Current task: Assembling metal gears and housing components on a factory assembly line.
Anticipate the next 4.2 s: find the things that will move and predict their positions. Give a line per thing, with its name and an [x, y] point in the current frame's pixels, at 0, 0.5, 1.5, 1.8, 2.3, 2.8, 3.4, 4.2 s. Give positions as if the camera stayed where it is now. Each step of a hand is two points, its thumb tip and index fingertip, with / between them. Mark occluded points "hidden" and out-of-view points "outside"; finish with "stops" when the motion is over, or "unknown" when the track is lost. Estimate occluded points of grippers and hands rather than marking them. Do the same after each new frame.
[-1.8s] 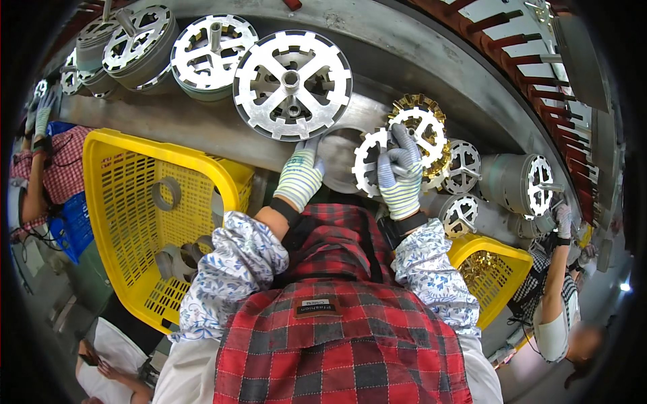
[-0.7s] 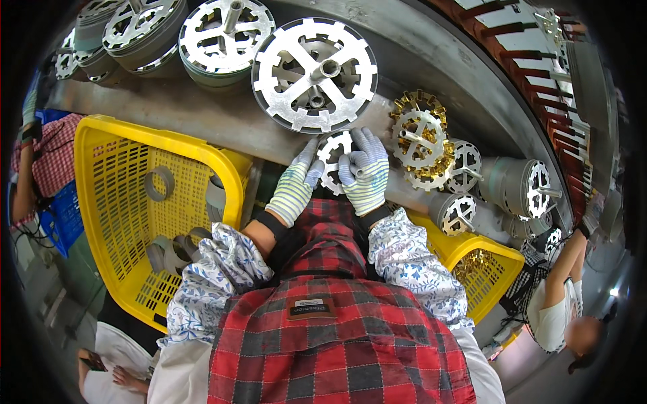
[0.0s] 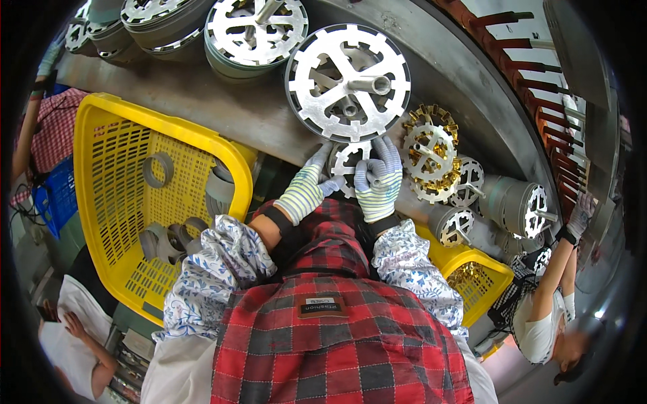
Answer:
silver toothed disc: [354, 168] [358, 167] [368, 154] [385, 192] [477, 307] [540, 262] hidden hidden
gray ring housing: [350, 170] [354, 169] [354, 156] [376, 196] [472, 306] [534, 264] hidden hidden
bunch of gold and silver gears: [432, 151] [432, 151] [432, 151] [432, 151] [432, 151] [432, 151] [421, 152] [451, 178]
left hand: [339, 181]/[327, 143] [344, 175]/[334, 143] [334, 153]/[326, 135] [322, 139]/[321, 125] [391, 144]/[401, 130] [368, 129]/[366, 125] [394, 127]/[399, 107] [430, 175]/[443, 143]
right hand: [362, 162]/[368, 165] [368, 162]/[373, 161] [361, 161]/[367, 155] [373, 181]/[388, 160] [479, 307]/[482, 303] [513, 267]/[515, 265] [422, 190]/[409, 172] [438, 212]/[448, 185]

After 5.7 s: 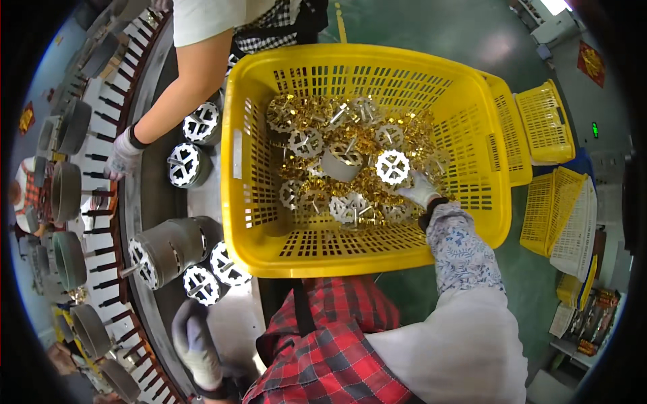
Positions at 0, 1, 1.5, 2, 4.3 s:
gray housing with fitted gear: [342, 162] [320, 151] [302, 143] [181, 118] [145, 113]
left hand: [194, 323]/[190, 305] [249, 246]/[252, 238] [237, 339]/[234, 328] [253, 354]/[249, 343] [330, 143]/[316, 133]
right hand: [400, 192]/[412, 171] [324, 167]/[326, 157] [325, 109]/[325, 109] [189, 106]/[183, 93] [359, 150]/[357, 143]

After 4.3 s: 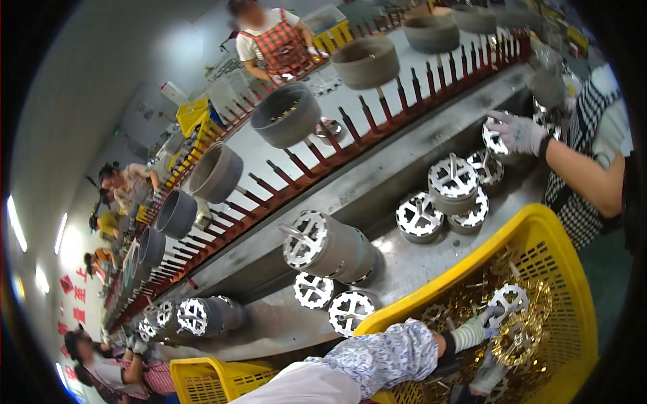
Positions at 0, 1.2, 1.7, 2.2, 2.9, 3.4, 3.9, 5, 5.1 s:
bunch of gold and silver gears: [518, 325] [208, 67] [191, 142] hidden hidden hidden hidden hidden hidden
large bunch of gold and silver gears: hidden hidden hidden hidden [477, 303] [472, 295] [472, 311] [175, 104] [179, 110]
left hand: [495, 333]/[500, 312] [205, 84]/[204, 80] [167, 143]/[165, 129] [206, 167]/[247, 142] [458, 303]/[443, 285] [459, 305]/[452, 285] [452, 321]/[462, 307] [179, 117]/[173, 108] [180, 122]/[175, 114]
right hand: [498, 354]/[504, 345] [251, 65]/[251, 64] [186, 92]/[191, 83] [563, 294]/[540, 236] [499, 328]/[513, 337] [471, 311]/[486, 317] [462, 340]/[473, 333] [191, 102]/[197, 95] [191, 110]/[199, 100]

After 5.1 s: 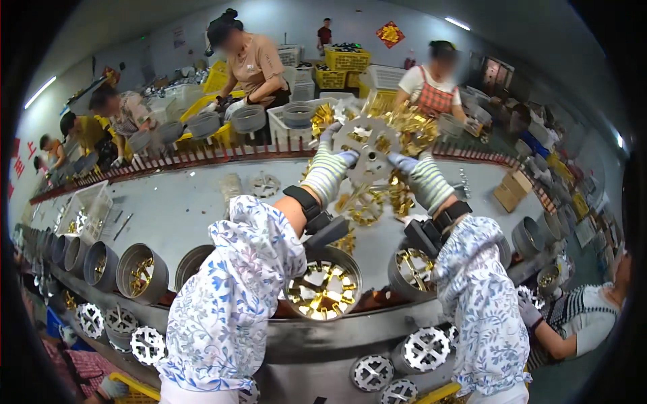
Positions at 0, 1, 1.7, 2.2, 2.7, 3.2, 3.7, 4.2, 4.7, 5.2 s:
large bunch of gold and silver gears: [374, 139] [417, 281] hidden hidden hidden hidden hidden hidden hidden hidden
small cluster of silver and gold gears: hidden hidden hidden hidden [483, 392] [333, 383] [320, 393] [334, 376] stops
gray ring housing: hidden hidden hidden hidden hidden outside outside outside outside [291, 400]
silver toothed disc: hidden hidden hidden hidden hidden hidden hidden [342, 369] outside outside
left hand: [358, 152]/[341, 125] [413, 352]/[425, 307] outside outside outside outside outside outside outside [266, 401]/[271, 393]
right hand: [391, 157]/[394, 148] [466, 354]/[465, 339] outside/[422, 403] outside outside/[486, 384] [335, 381]/[343, 362] [336, 388]/[325, 377] [345, 367]/[348, 358] outside/[336, 400] [303, 403]/[300, 396]

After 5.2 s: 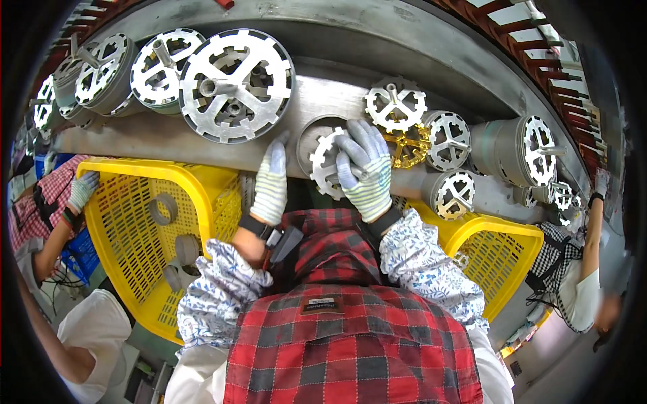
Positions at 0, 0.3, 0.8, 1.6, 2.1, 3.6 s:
gray ring housing: [326, 146] [319, 149] [321, 148] [343, 173] [529, 194] hidden
silver toothed disc: [339, 164] [326, 153] [328, 151] [336, 160] [536, 192] hidden
left hand: [278, 146]/[287, 134] [305, 162]/[295, 141] [305, 162]/[298, 143] [275, 168]/[276, 142] [280, 176]/[281, 155] [232, 185]/[232, 178]
right hand: [343, 157]/[343, 141] [331, 146]/[329, 130] [329, 145]/[329, 131] [338, 170]/[341, 145] [545, 192]/[544, 189] [399, 156]/[410, 130]

